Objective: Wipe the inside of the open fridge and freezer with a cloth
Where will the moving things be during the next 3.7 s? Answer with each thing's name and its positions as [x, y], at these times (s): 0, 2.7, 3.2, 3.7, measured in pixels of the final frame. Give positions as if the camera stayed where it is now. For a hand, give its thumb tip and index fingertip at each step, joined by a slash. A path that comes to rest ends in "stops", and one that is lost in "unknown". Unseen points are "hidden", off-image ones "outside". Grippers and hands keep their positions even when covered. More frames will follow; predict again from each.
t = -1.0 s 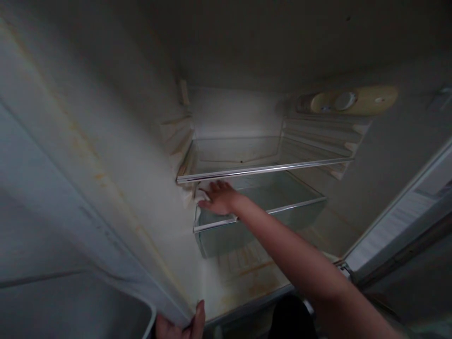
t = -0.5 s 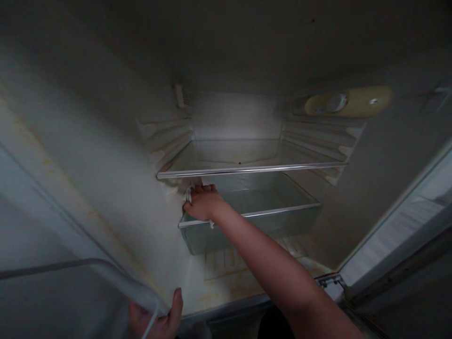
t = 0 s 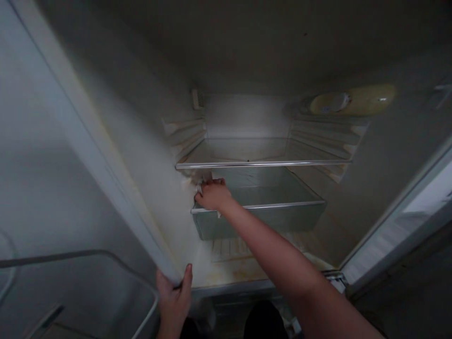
white cleaning cloth: [203, 186] [207, 204] [222, 209] [293, 200]
right hand: [195, 195]/[202, 190] [193, 199]/[203, 190] [217, 216]/[218, 201] [285, 196]/[291, 189]

